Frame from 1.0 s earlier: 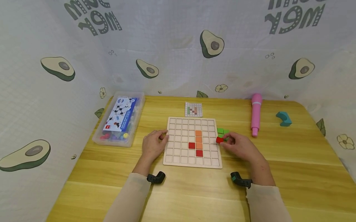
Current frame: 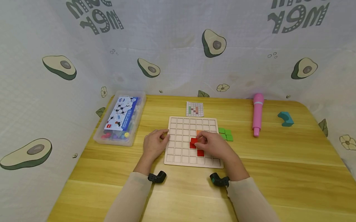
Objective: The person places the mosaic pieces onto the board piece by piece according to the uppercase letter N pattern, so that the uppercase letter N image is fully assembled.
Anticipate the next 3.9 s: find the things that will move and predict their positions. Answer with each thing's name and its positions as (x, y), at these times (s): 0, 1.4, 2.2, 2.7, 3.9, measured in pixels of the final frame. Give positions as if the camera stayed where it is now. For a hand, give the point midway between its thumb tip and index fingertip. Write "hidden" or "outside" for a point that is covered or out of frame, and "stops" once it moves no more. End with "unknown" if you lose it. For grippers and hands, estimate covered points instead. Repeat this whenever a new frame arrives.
red square tile: (194, 141) (185, 139) stops
right hand: (203, 144) (207, 136) (228, 138) (230, 139) (226, 138)

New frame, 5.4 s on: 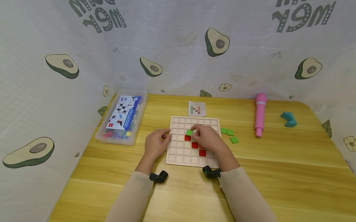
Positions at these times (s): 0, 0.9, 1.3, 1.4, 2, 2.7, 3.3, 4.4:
green square tile: (189, 133) (182, 131) stops
right hand: (197, 135) (189, 132) (189, 132) (189, 132) (203, 131) (232, 134) (240, 141) (238, 140)

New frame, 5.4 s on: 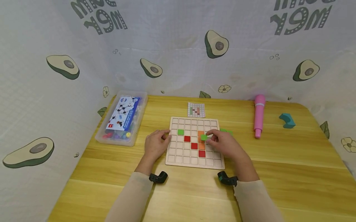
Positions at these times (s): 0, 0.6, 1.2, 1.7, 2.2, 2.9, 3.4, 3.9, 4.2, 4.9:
green square tile: (205, 138) (188, 139) (182, 138) stops
right hand: (213, 139) (196, 141) (189, 139) (188, 139) (198, 137) (231, 134) (235, 134) (238, 137) (238, 138) (232, 137)

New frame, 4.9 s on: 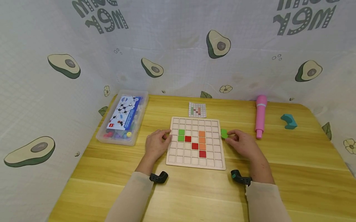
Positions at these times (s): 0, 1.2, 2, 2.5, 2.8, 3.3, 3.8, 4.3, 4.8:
green square tile: (224, 136) (202, 140) (185, 146) (182, 145) stops
right hand: (233, 137) (210, 143) (194, 148) (189, 147) (188, 146) (188, 146) (191, 144) (214, 134) (230, 130)

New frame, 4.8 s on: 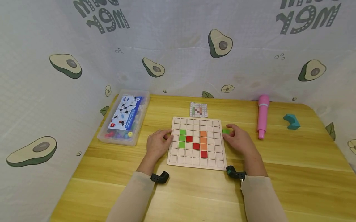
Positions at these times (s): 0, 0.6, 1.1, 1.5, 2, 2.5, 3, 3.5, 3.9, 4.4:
green square tile: (226, 131) (226, 133) (226, 133) (227, 134) (225, 132) (214, 133) (203, 137) (190, 145) (185, 151) hidden
right hand: (232, 130) (233, 133) (235, 135) (235, 136) (233, 134) (222, 136) (211, 141) (199, 149) (192, 154) unknown

